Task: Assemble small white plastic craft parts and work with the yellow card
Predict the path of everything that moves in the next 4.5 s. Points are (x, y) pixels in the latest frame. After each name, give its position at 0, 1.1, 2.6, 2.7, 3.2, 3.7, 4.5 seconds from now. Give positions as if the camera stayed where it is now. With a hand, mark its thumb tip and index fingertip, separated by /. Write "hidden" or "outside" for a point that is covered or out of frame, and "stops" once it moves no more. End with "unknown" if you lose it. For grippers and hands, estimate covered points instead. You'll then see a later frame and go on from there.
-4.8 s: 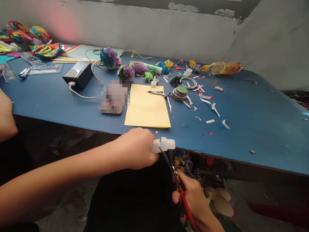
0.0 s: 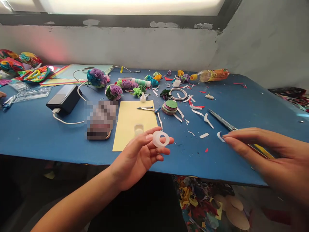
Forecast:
white plastic threaded bottle neck: (161, 139) (163, 127) (161, 126) (161, 125) (161, 124) (162, 130) (163, 134)
left hand: (155, 135)/(161, 130) (162, 134)/(162, 123) (160, 134)/(159, 122) (161, 133)/(159, 121) (160, 130)/(158, 121) (161, 134)/(161, 129) (161, 138)/(161, 134)
right hand: (230, 138)/(231, 137) (171, 125)/(167, 125) (170, 118)/(170, 118) (172, 117)/(172, 119) (170, 120)/(170, 114) (169, 130)/(168, 131) (171, 135)/(169, 137)

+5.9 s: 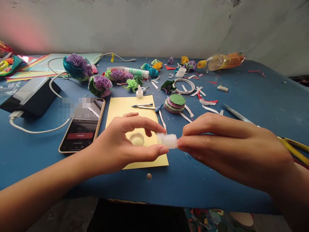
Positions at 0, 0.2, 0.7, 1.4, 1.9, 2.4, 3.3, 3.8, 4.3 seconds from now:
white plastic threaded bottle neck: (168, 141) (168, 144) (168, 142) (169, 143) (167, 138) (167, 133) stops
left hand: (167, 152)/(165, 139) (166, 153)/(164, 140) (168, 152)/(164, 137) (167, 152)/(163, 140) (166, 146)/(164, 133) (165, 143)/(165, 127) (166, 145)/(161, 130) (168, 147)/(162, 132) (167, 146)/(163, 131)
right hand: (186, 148)/(179, 149) (183, 151)/(177, 153) (185, 140)/(184, 147) (182, 142)/(181, 148) (208, 137)/(209, 149) (182, 138)/(180, 138) (185, 139)/(181, 139) (184, 139)/(180, 141) (185, 130)/(183, 135)

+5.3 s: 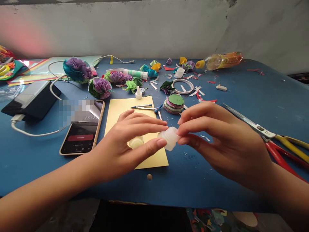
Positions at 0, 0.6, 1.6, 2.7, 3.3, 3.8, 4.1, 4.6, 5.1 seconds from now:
white plastic threaded bottle neck: (169, 138) (166, 139) (173, 150) (171, 151) (173, 138) (168, 144) (168, 144) (168, 143) (160, 138)
left hand: (166, 144)/(170, 133) (153, 123)/(163, 118) (162, 150)/(165, 156) (156, 129)/(149, 150) (161, 138)/(162, 126) (160, 152)/(164, 130) (159, 150)/(161, 127) (157, 148)/(163, 133) (154, 148)/(164, 131)
right hand: (180, 134)/(178, 136) (176, 135)/(176, 137) (170, 157)/(169, 141) (174, 158)/(170, 138) (185, 146)/(189, 116) (190, 159)/(174, 164) (188, 163)/(172, 165) (187, 166)/(175, 172) (192, 142)/(191, 156)

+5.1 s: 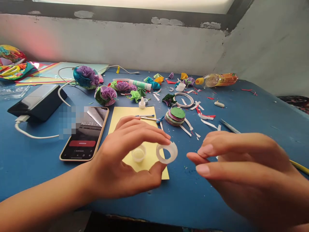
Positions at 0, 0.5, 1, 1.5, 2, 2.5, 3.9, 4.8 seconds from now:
white plastic threaded bottle neck: (167, 151) (171, 154) (170, 147) (171, 158) (168, 142) (169, 144) (165, 151) (169, 155)
left hand: (159, 161)/(171, 145) (165, 162)/(166, 147) (165, 156)/(170, 143) (168, 161)/(176, 151) (164, 146)/(169, 133) (167, 148)/(178, 135) (171, 161)/(164, 148) (177, 174)/(171, 156)
right hand: (197, 158)/(198, 173) (181, 158)/(177, 148) (194, 154)/(206, 165) (175, 158)/(173, 161) (183, 146)/(184, 149) (178, 155)/(172, 140) (165, 160)/(152, 150) (170, 157)/(169, 164)

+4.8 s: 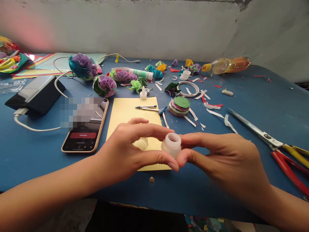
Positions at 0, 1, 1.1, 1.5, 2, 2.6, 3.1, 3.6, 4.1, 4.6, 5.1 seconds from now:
white plastic threaded bottle neck: (171, 145) (137, 136) (134, 141) (130, 138) (120, 88) (120, 91) (136, 107) (143, 126) hidden hidden hidden
white plastic cup-shaped bottle base: (141, 143) hidden hidden hidden (134, 142) (142, 143) (143, 137) (180, 152) hidden (219, 175) (194, 158)
left hand: (180, 165)/(173, 146) (166, 140)/(143, 149) (165, 142)/(138, 158) (158, 130)/(133, 151) (126, 86)/(130, 87) (128, 87)/(134, 91) (145, 105)/(145, 110) (151, 129)/(152, 124) (163, 133)/(162, 138) (165, 136)/(164, 145) (158, 136)/(170, 143)
right hand: (173, 147)/(172, 154) (183, 137)/(176, 145) (184, 137)/(176, 145) (183, 139)/(177, 149) (128, 151)/(127, 143) (130, 144)/(135, 137) (142, 149)/(137, 128) (153, 156)/(170, 158) (176, 173)/(197, 177) (172, 192)/(191, 180) (173, 163)/(173, 144)

